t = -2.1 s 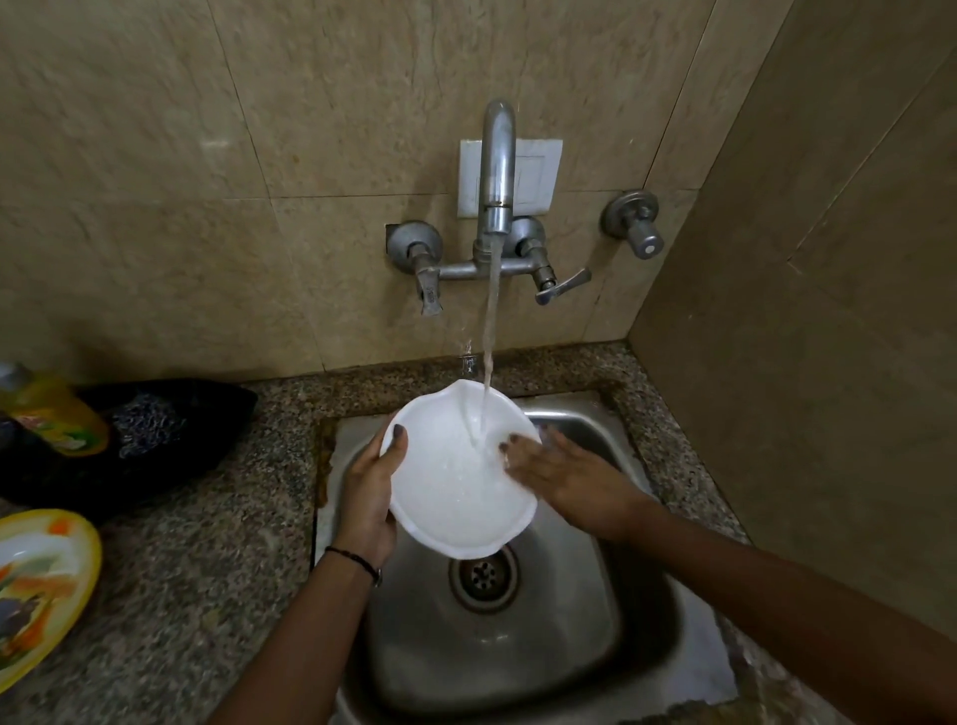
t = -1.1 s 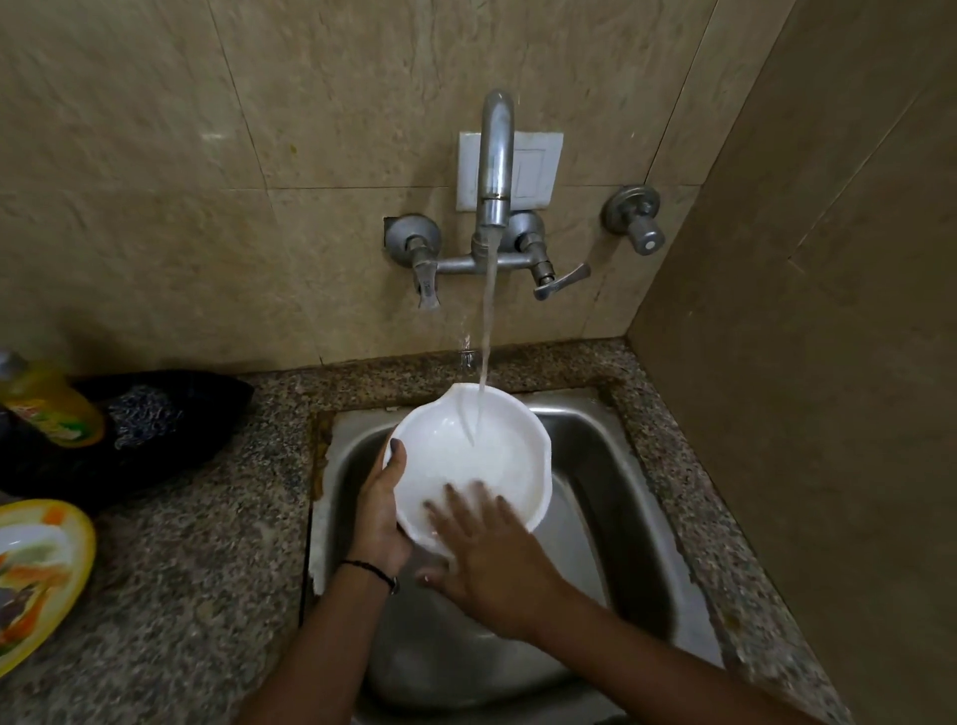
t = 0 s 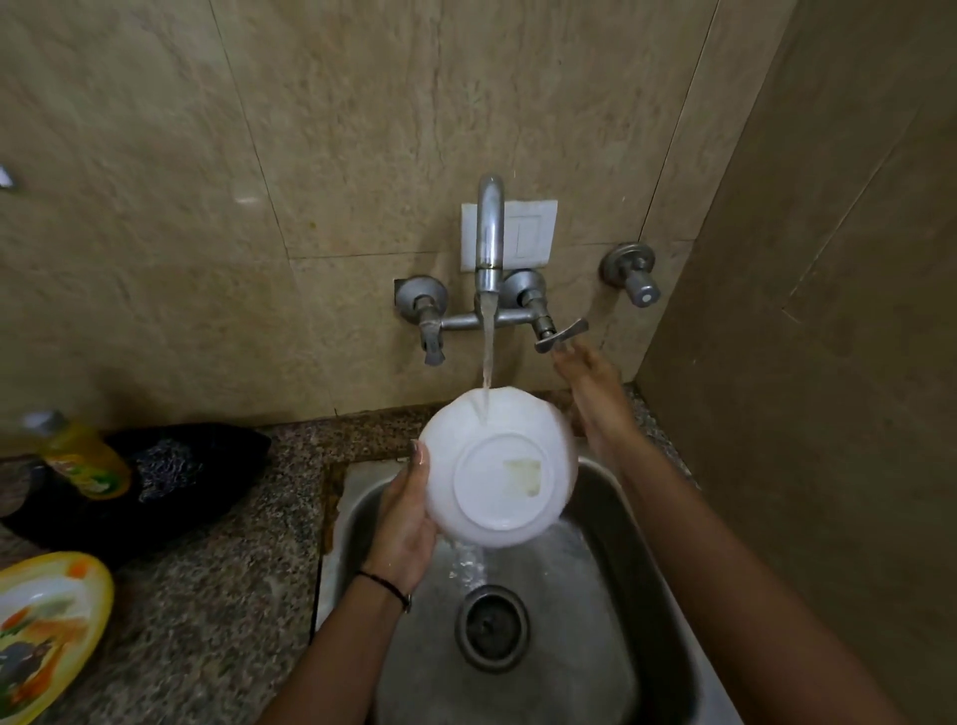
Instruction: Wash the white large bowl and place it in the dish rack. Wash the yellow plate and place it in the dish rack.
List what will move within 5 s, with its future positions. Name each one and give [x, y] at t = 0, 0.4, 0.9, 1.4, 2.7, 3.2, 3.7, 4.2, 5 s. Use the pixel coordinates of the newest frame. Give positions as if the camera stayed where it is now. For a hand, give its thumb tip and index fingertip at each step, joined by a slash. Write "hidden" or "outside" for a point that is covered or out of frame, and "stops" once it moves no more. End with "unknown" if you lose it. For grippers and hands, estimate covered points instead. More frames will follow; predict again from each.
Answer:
large white bowl: [496, 466] [483, 472] [475, 485] [483, 544] outside outside outside outside outside
yellow-rimmed cartoon plate with white underside: [39, 634] [39, 634] [39, 634] [39, 634] [39, 634] [39, 634] [39, 634] [45, 639] [397, 533]
left hand: [423, 443]/[453, 438] [412, 447]/[440, 440] [397, 486]/[438, 472] [390, 572]/[437, 545] outside unknown
right hand: [552, 345]/[549, 348] [546, 329]/[547, 329] [563, 499]/[524, 505] [548, 593]/[517, 578] outside unknown

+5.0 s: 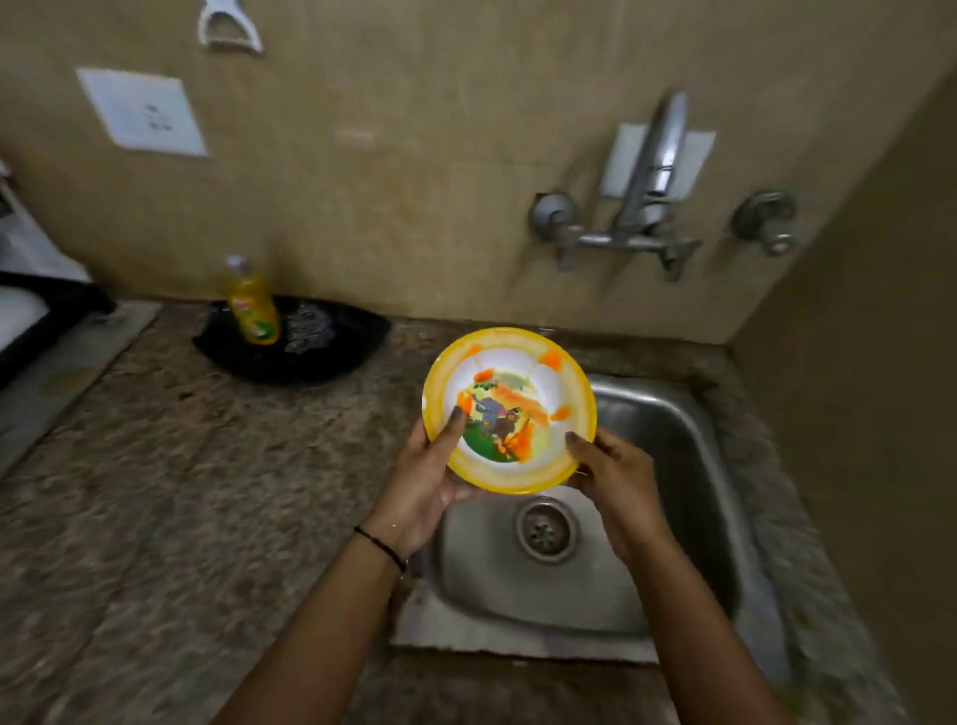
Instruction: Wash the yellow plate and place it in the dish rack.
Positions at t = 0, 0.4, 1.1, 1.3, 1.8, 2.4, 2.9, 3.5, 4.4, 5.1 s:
yellow-rimmed cartoon plate with white underside: [508, 410] [610, 386] [601, 373] [604, 383] [615, 392] [585, 380] [571, 382] [567, 393] [560, 400] [572, 419]
left hand: [467, 411]/[473, 396] [571, 374]/[588, 374] [543, 346]/[576, 365] [548, 352]/[583, 373] [548, 355]/[582, 375] [523, 344]/[560, 366] [516, 346]/[550, 368] [520, 354]/[546, 376] [525, 354]/[540, 366] [525, 382]/[544, 405]
right hand: [568, 437]/[558, 431] [696, 293]/[725, 260] [681, 293]/[707, 259] [607, 354]/[635, 315] [574, 379]/[571, 339] [631, 390]/[645, 414] [552, 425]/[537, 412] [548, 432]/[533, 421] [627, 414]/[603, 395] [547, 473]/[582, 428]

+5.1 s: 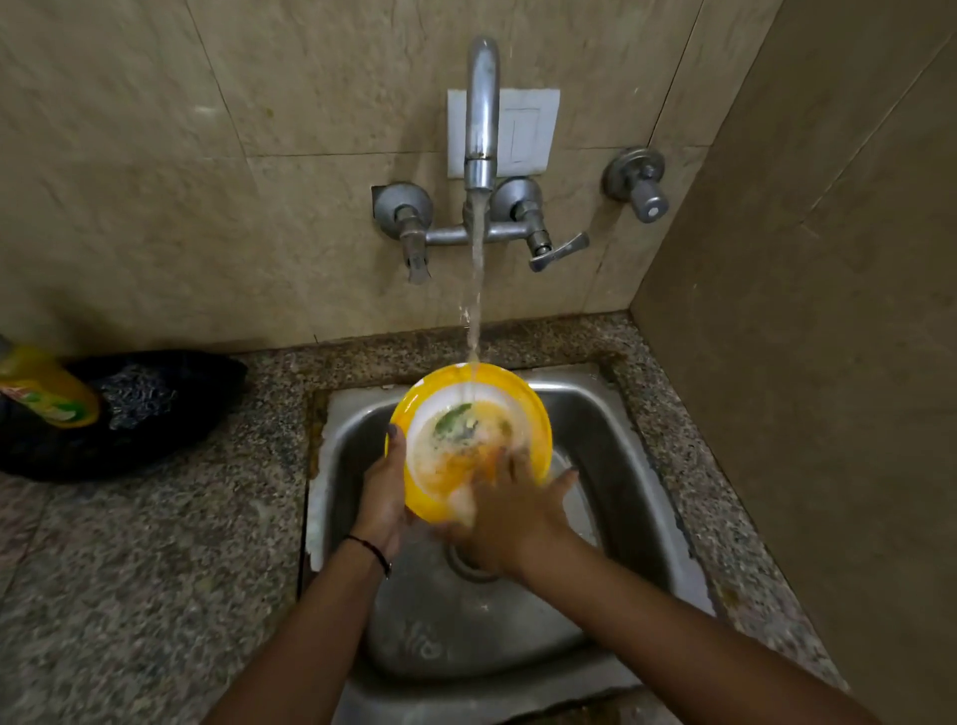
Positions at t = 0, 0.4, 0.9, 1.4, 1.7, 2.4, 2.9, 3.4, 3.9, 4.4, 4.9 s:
yellow-rimmed cartoon plate with white underside: [468, 441] [470, 457] [465, 402] [460, 393] [467, 394] [456, 392] [464, 400] [477, 418] [477, 414] [459, 399] [464, 413]
left hand: [399, 420]/[431, 436] [425, 422]/[451, 422] [428, 396]/[449, 389] [412, 393]/[429, 379] [447, 414]/[451, 393] [413, 402]/[434, 376] [393, 419]/[421, 409] [419, 415]/[439, 409] [407, 384]/[428, 377] [385, 389]/[410, 385] [380, 386]/[426, 398]
right hand: [439, 526]/[476, 454] [489, 454]/[483, 452] [455, 396]/[450, 364] [481, 341]/[473, 317] [509, 326]/[495, 325] [486, 338]/[479, 314] [523, 353]/[505, 340] [503, 366]/[481, 360] [445, 400]/[426, 354] [473, 440]/[476, 418] [455, 479]/[414, 462]

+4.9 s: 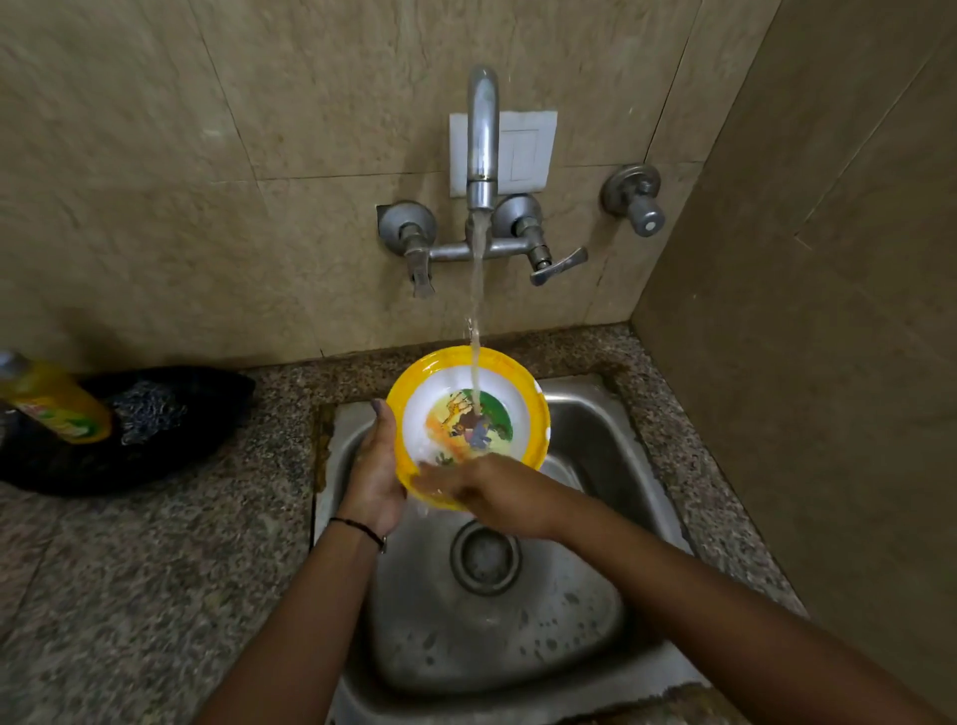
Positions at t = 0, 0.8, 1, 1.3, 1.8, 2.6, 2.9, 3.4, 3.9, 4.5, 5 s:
yellow-rimmed cartoon plate with white underside: [468, 425] [457, 453] [481, 450] [472, 440] [473, 447] [472, 441] [467, 434] [463, 443] [442, 439] [499, 456] [488, 444]
left hand: [385, 398]/[430, 409] [398, 403]/[411, 406] [408, 410]/[438, 414] [405, 410]/[427, 408] [431, 419]/[462, 424] [417, 431]/[432, 414] [413, 430]/[423, 401] [421, 437]/[409, 416] [398, 421]/[398, 432] [460, 475]/[462, 462] [434, 405]/[462, 404]
right hand: [460, 489]/[419, 473] [531, 536]/[505, 494] [449, 504]/[433, 462] [451, 496]/[492, 441] [484, 431]/[465, 412] [453, 420]/[442, 371] [504, 399]/[509, 358] [509, 453]/[513, 462] [446, 384]/[480, 384] [530, 491]/[524, 485] [552, 453]/[525, 407]

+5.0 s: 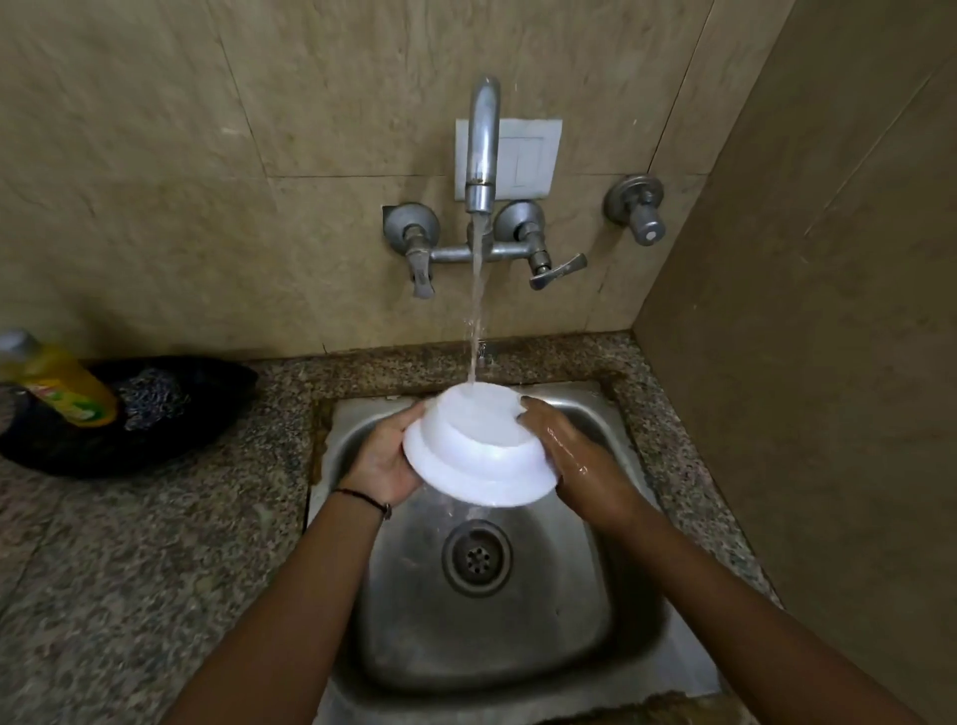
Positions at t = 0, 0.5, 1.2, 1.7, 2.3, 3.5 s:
yellow-rimmed cartoon plate with white underside: [481, 444] [480, 417] [459, 469] [478, 550] outside outside
left hand: [430, 404]/[458, 404] [455, 375]/[465, 369] [415, 431]/[437, 421] [426, 534]/[430, 526] outside outside
right hand: [545, 456]/[519, 410] [543, 261]/[539, 273] [536, 430]/[509, 461] [535, 520]/[512, 535] outside outside

